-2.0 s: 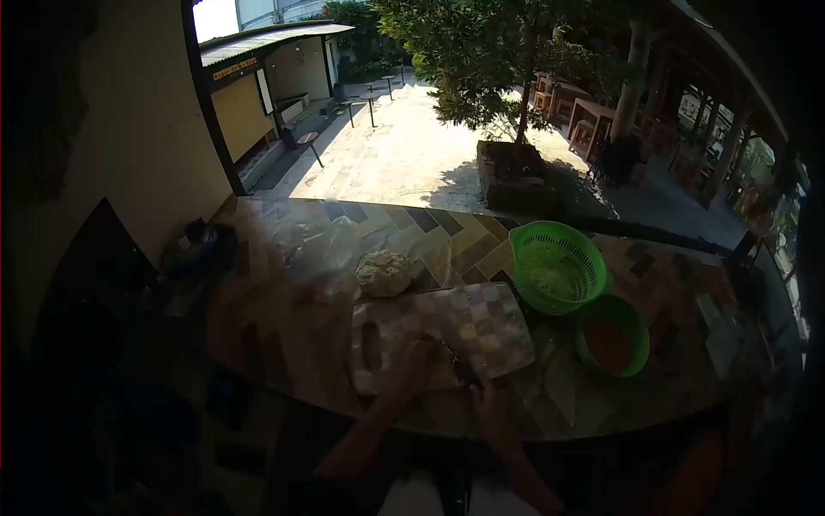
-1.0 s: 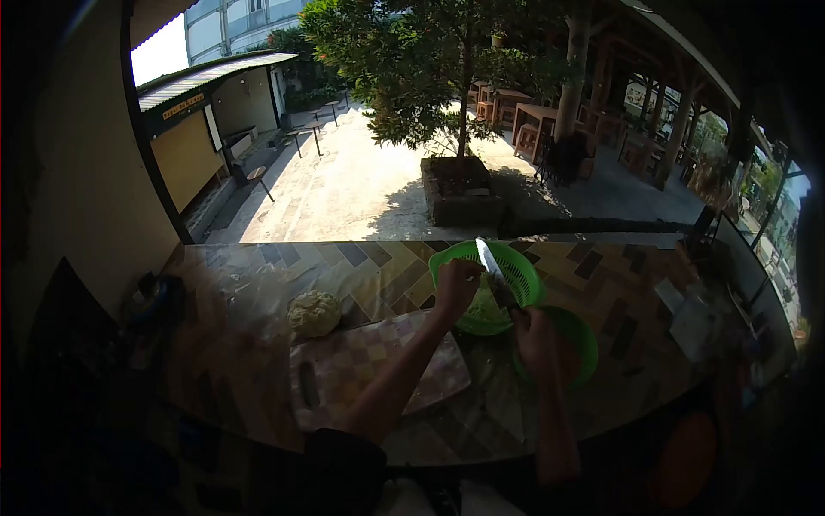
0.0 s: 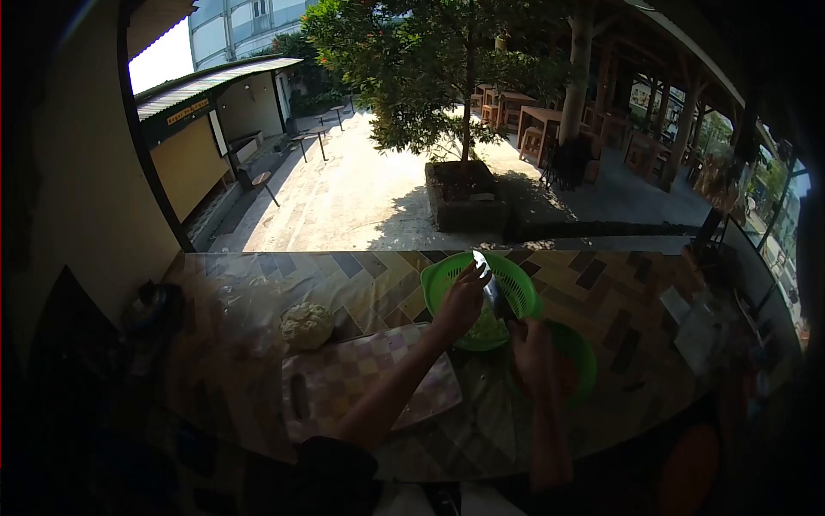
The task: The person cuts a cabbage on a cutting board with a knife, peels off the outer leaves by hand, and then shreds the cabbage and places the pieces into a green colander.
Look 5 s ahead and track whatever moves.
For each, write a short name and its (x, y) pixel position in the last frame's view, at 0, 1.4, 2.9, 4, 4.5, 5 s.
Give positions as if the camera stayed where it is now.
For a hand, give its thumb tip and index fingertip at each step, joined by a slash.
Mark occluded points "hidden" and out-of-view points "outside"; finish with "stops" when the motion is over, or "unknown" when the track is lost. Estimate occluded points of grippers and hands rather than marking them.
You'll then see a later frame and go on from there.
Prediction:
kitchen knife with wooden handle: (496, 294) (432, 371) (393, 402) (390, 394) (378, 402) (372, 407)
left hand: (482, 294)/(493, 279) (359, 364)/(363, 355) (334, 420)/(336, 412) (343, 413)/(342, 394) (353, 417)/(353, 406) (354, 412)/(359, 404)
right hand: (511, 323)/(519, 323) (466, 400)/(473, 390) (427, 424)/(436, 413) (407, 423)/(417, 422) (396, 431)/(406, 426) (387, 433)/(396, 423)

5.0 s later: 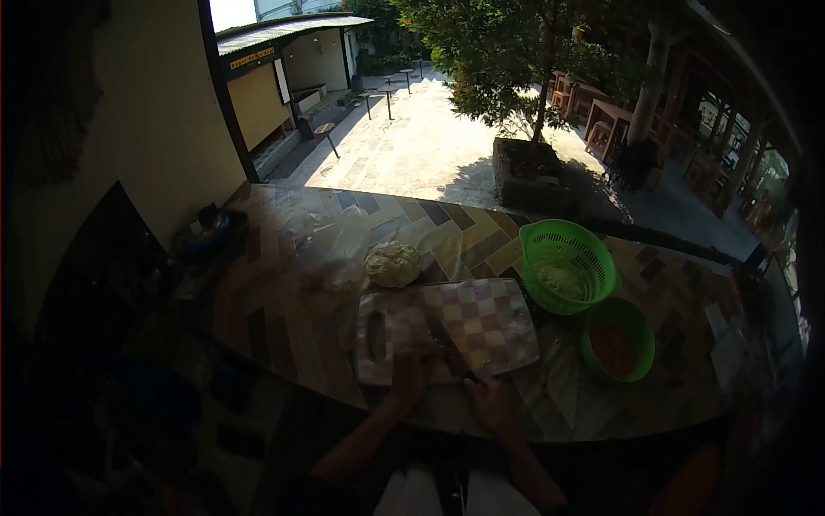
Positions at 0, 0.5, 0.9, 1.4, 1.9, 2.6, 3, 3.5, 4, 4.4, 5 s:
kitchen knife with wooden handle: (454, 353) (553, 287) (602, 255) (602, 249) (605, 257) (595, 261) (537, 326) (477, 350) (459, 350) (459, 348) (479, 330)
left hand: (436, 357)/(443, 349) (532, 284)/(538, 280) (556, 261)/(564, 247) (569, 271)/(572, 263) (568, 263)/(579, 244) (539, 259)/(544, 248) (423, 314)/(423, 296) (440, 352)/(444, 340) (444, 361)/(448, 350) (435, 357)/(439, 350) (461, 332)/(462, 328)
right hand: (466, 382)/(473, 374) (559, 324)/(553, 340) (600, 298)/(604, 310) (596, 293)/(598, 303) (598, 300)/(600, 312) (587, 309)/(592, 315) (546, 359)/(556, 357) (498, 380)/(506, 375) (477, 377)/(487, 375) (472, 377)/(482, 376) (488, 361)/(486, 371)

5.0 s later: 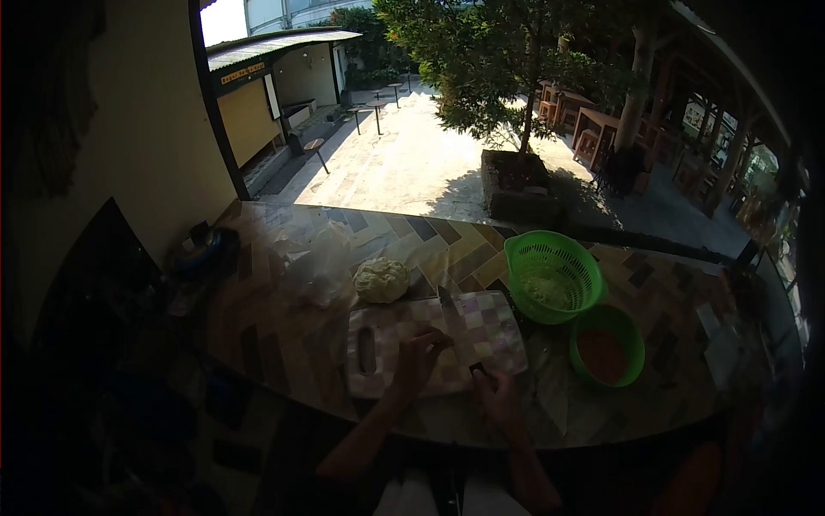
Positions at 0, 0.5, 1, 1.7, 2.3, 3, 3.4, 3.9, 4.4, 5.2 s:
kitchen knife with wooden handle: (463, 342) (607, 255) (606, 245) (483, 309) (473, 326) (462, 321) stops
pale green cabbage head: (382, 280) (382, 280) (382, 280) (382, 280) (379, 280) (446, 346) (447, 347) (438, 353) stops
left hand: (447, 345)/(449, 340) (551, 269)/(553, 266) (549, 275)/(555, 267) (406, 303)/(382, 268) (394, 282)/(369, 262) (425, 333)/(434, 344) (414, 344)/(427, 346) (434, 369)/(420, 319) stops
right hand: (475, 372)/(474, 382) (582, 310)/(582, 325) (581, 304)/(586, 311) (494, 359)/(507, 352) (491, 366)/(506, 354) (435, 376)/(471, 320) (436, 384)/(477, 319) (453, 351)/(445, 353) (465, 351)/(464, 335) (451, 361)/(461, 337)

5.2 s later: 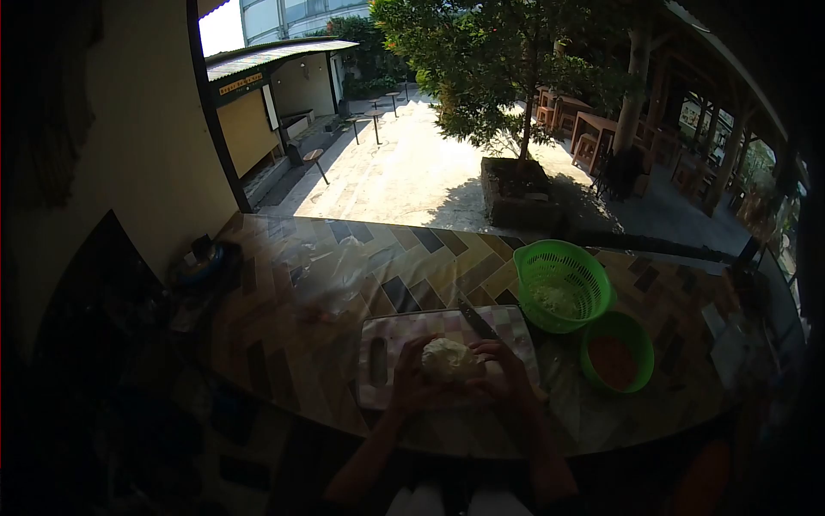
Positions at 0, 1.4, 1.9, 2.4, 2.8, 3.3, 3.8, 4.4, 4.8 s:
pale green cabbage head: (449, 361) (445, 360) (442, 365) (450, 367) (457, 365) (450, 366) (442, 374) (438, 380) (432, 379)
left hand: (456, 383)/(434, 337) (458, 386)/(439, 336) (441, 368)/(426, 342) (450, 373)/(440, 345) (463, 370)/(442, 345) (458, 370)/(440, 341) (432, 385)/(433, 351) (439, 392)/(439, 365) (418, 388)/(425, 366)
right hand: (468, 375)/(477, 351) (466, 356)/(465, 348) (450, 372)/(453, 356) (464, 382)/(457, 358) (471, 380)/(467, 354) (469, 374)/(464, 356) (462, 386)/(458, 366) (451, 385)/(449, 364) (425, 408)/(460, 349)

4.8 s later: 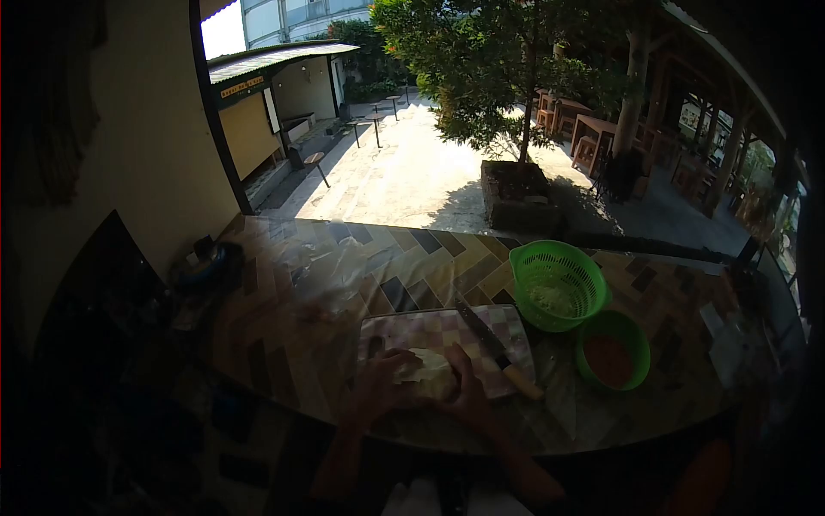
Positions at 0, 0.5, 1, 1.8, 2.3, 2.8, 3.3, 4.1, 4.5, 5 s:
left hand: (414, 384)/(421, 362) (426, 362)/(425, 358) (405, 341)/(400, 344) (392, 342)/(386, 335) (428, 373)/(413, 346) (402, 373)/(403, 354) (409, 359)/(406, 338) (406, 352)/(407, 334) (402, 352)/(411, 335) (396, 353)/(410, 338)
right hand: (421, 404)/(455, 346) (408, 409)/(454, 350) (413, 413)/(444, 356) (413, 417)/(441, 352) (424, 413)/(454, 350) (416, 406)/(455, 346) (443, 385)/(460, 359) (459, 360)/(461, 355) (455, 354)/(457, 345) (440, 387)/(442, 349)

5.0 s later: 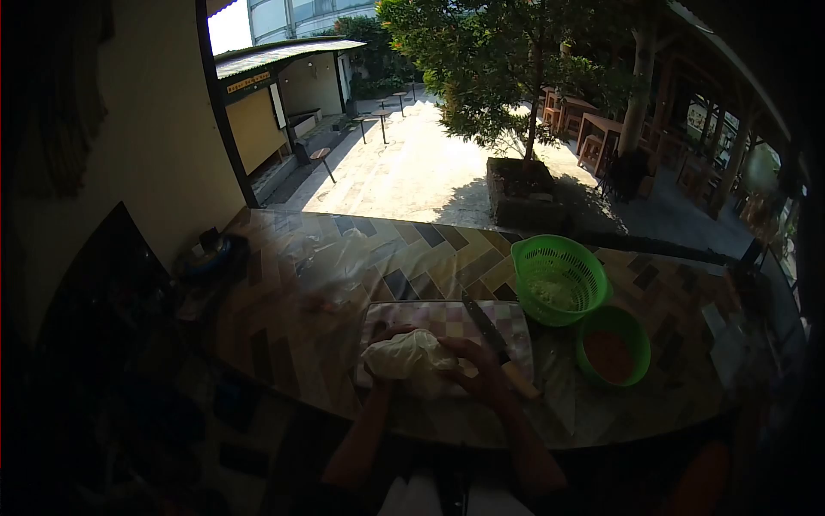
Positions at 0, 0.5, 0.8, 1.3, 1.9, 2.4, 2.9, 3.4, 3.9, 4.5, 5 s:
pale green cabbage head: (421, 368) (425, 378) (436, 377) (436, 377) (439, 356) (448, 346) (465, 350) (460, 360) (459, 362) (440, 351) (412, 315)
large cabbage leaf: (405, 353) (415, 359) (427, 351) (447, 328) (444, 331) (448, 336) (473, 346) (467, 360) (468, 364) (497, 325) (494, 334)
left hand: (396, 343)/(410, 328) (422, 351)/(426, 331) (426, 347)/(434, 334) (432, 327)/(436, 321) (432, 314)/(408, 277) (439, 339)/(432, 324) (476, 348)/(453, 319) (466, 353)/(440, 328) (470, 359)/(447, 333) (449, 353)/(429, 334) (416, 289)/(410, 282)
right hand: (439, 376)/(442, 339) (450, 365)/(451, 341) (460, 354)/(462, 340) (460, 340)/(457, 328) (462, 337)/(467, 314) (459, 355)/(474, 316) (486, 342)/(486, 314) (491, 347)/(482, 331) (482, 358)/(483, 339) (483, 343)/(479, 327) (487, 350)/(481, 340)

